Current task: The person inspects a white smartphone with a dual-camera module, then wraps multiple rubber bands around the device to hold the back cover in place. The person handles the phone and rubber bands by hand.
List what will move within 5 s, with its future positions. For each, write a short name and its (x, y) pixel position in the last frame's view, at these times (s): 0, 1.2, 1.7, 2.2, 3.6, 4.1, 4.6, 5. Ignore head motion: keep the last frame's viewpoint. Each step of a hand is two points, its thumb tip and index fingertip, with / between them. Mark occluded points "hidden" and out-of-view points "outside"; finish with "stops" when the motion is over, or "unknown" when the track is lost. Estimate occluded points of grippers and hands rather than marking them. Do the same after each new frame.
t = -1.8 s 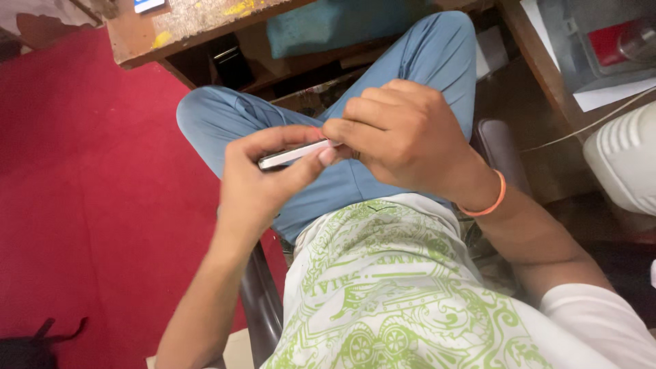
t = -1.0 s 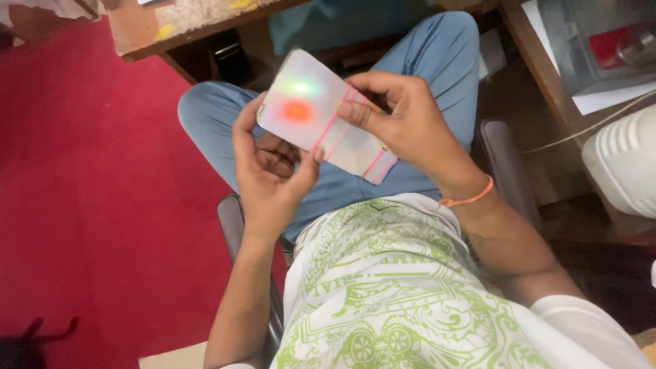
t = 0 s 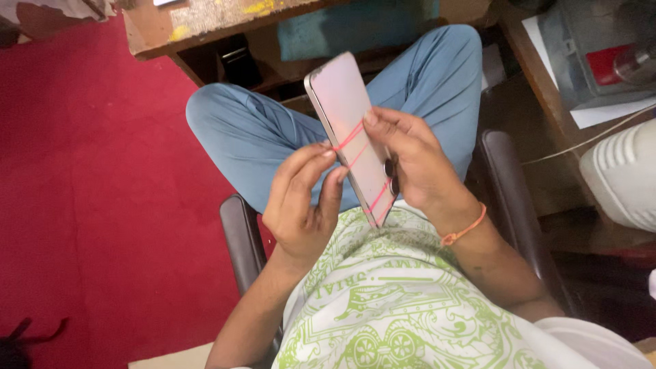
white dual-camera smartphone: (353, 140) (357, 139) (360, 135) (360, 133) (340, 146) (357, 142) stops
pink rubber band: (351, 138) (355, 141) (362, 135) (364, 146) (353, 156) (357, 153) (358, 148) (362, 143)
left hand: (342, 165)/(327, 154) (336, 169)/(329, 157) (330, 169)/(325, 148) (335, 162)/(336, 145) (302, 160)/(319, 146) (327, 164)/(323, 146) (333, 165)/(331, 139) (347, 170)/(337, 135)
right hand: (372, 118)/(349, 121) (384, 124)/(363, 123) (388, 122)/(365, 112) (384, 144)/(381, 112) (371, 187)/(402, 151) (391, 146)/(374, 125) (390, 139)/(373, 123) (397, 127)/(368, 121)

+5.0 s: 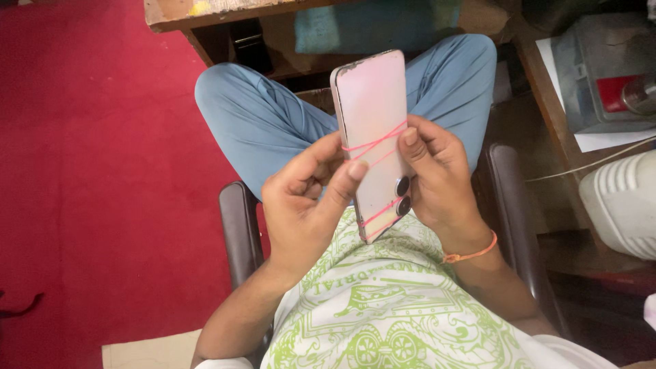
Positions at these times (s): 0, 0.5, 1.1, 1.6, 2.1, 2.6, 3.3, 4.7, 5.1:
white dual-camera smartphone: (373, 144) (373, 156) (366, 137) (394, 56) (365, 110) (368, 99) (392, 144) (357, 172) (367, 169)
pink rubber band: (375, 144) (372, 165) (362, 142) (386, 61) (364, 120) (366, 109) (386, 157) (355, 176) (364, 173)
left hand: (359, 168)/(352, 132) (347, 151)/(343, 138) (344, 114)/(342, 106) outside outside outside (356, 111)/(366, 88) (323, 146)/(318, 133) (325, 138)/(327, 132)
right hand: (410, 132)/(381, 123) (400, 144)/(377, 131) (387, 117)/(366, 109) (415, 29)/(398, 25) (386, 94)/(372, 105) (389, 80)/(370, 88) (420, 110)/(385, 107) (374, 138)/(350, 144) (385, 136)/(358, 142)

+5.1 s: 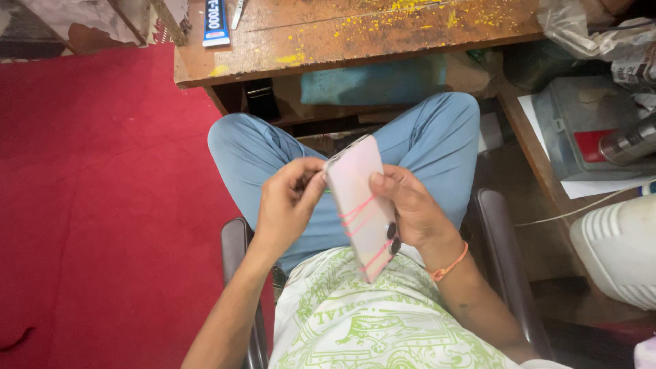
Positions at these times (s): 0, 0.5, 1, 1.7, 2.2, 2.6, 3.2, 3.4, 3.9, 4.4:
white dual-camera smartphone: (363, 207) (368, 254) (364, 198) (349, 201) (413, 145) (373, 176) (348, 185) (363, 176) (379, 166) (394, 166)
pink rubber band: (360, 211) (367, 266) (363, 206) (350, 212) (410, 153) (371, 196) (368, 191) (367, 190) (377, 171) (391, 173)
green rubber band: hidden (297, 186) (345, 195) (344, 190) (314, 207) (311, 215) (352, 183) (365, 167) (362, 166) (348, 192)
left hand: (325, 179)/(327, 173) (247, 182)/(278, 178) (343, 235)/(325, 220) (329, 212)/(315, 216) (162, 314)/(182, 315) (221, 263)/(212, 204) (361, 193)/(357, 171) (356, 179)/(345, 169) (336, 215)/(327, 207) (281, 278)/(280, 268)
right hand: (378, 178)/(355, 183) (365, 231)/(350, 230) (382, 169)/(362, 170) (366, 183)/(351, 161) (436, 116)/(421, 109) (406, 162)/(391, 149) (364, 185)/(357, 173) (363, 172)/(371, 154) (389, 139)/(380, 127) (413, 130)/(391, 122)

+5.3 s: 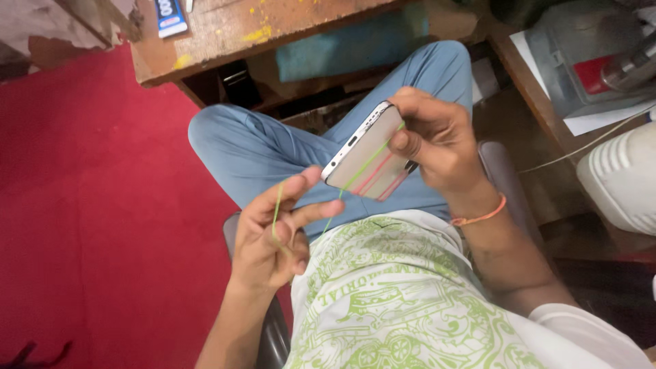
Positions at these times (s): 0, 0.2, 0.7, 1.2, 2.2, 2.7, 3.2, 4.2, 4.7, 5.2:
white dual-camera smartphone: (371, 154) (360, 167) (351, 164) (360, 159) (365, 181) (368, 187) (362, 188) (360, 191) (355, 188) (341, 208)
pink rubber band: (374, 172) (370, 175) (363, 172) (357, 170) (366, 188) (372, 197) (364, 200) (362, 199) (357, 200) (338, 220)
green rubber band: (336, 200) (313, 202) (341, 179) (343, 144) (347, 165) (352, 176) (349, 174) (357, 166) (354, 170) (337, 190)
left hand: (269, 229)/(295, 183) (296, 212)/(320, 166) (346, 173)/(350, 161) (329, 169)/(305, 151) (330, 187)/(319, 184) (332, 199)/(321, 199) (328, 205)/(312, 197) (344, 204)/(315, 185) (336, 208)/(311, 192) (325, 186)/(309, 157)
right hand: (396, 140)/(383, 124) (371, 161)/(369, 133) (351, 174)/(349, 153) (353, 140)/(343, 127) (365, 138)/(340, 137) (367, 151)/(345, 137) (376, 152)/(354, 136) (383, 163)/(360, 140) (375, 167)/(394, 143) (338, 203)/(357, 175)

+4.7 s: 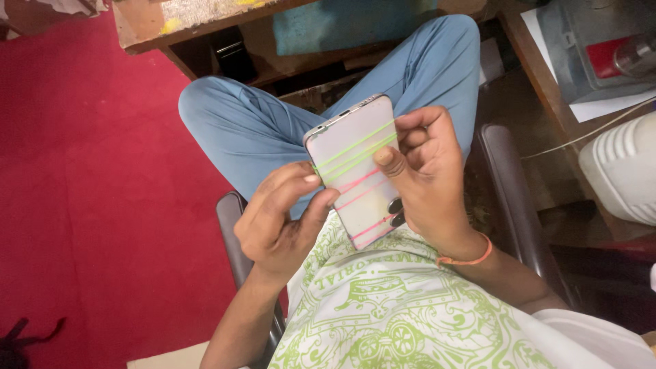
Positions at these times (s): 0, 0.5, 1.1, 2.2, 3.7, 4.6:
white dual-camera smartphone: (356, 171) (340, 192) (336, 199) (354, 155) (370, 138) outside
pink rubber band: (358, 184) (336, 204) (330, 212) (353, 164) (368, 136) outside
green rubber band: (356, 152) (337, 173) (323, 188) (343, 136) (360, 107) outside
left hand: (335, 192)/(309, 174) (324, 168)/(307, 136) (321, 164)/(312, 148) (296, 165)/(294, 137) (329, 90)/(334, 90) outside
right hand: (379, 149)/(399, 124) (337, 186)/(358, 158) (327, 194)/(347, 171) (366, 119)/(348, 121) (382, 91)/(364, 89) outside

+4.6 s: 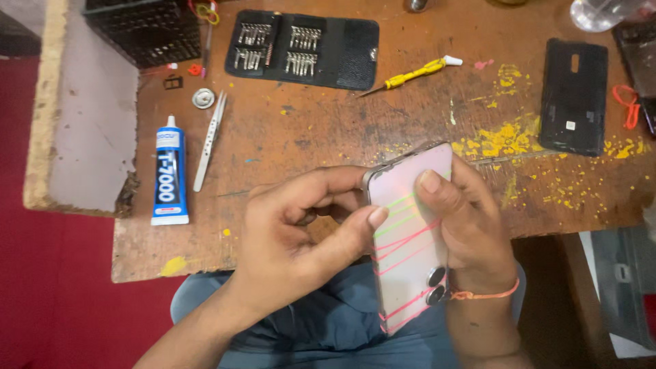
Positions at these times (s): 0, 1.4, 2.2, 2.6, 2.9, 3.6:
white dual-camera smartphone: (409, 236) (406, 243) (444, 213) (380, 145) (392, 171) (394, 170)
pink rubber band: (407, 241) (406, 242) (444, 205) (387, 172) (389, 199) (392, 204)
green rubber band: (400, 213) (398, 213) (420, 255) (400, 215) (387, 240) (390, 242)
left hand: (373, 216)/(371, 182) (363, 208)/(369, 179) (372, 258)/(382, 184) (350, 207)/(364, 180) (341, 218)/(361, 188) (344, 220)/(361, 195)
right hand: (428, 175)/(410, 170) (422, 175)/(389, 176) (402, 255)/(438, 268) (420, 185)/(511, 150) (464, 153)/(409, 126) (470, 168)/(364, 145)

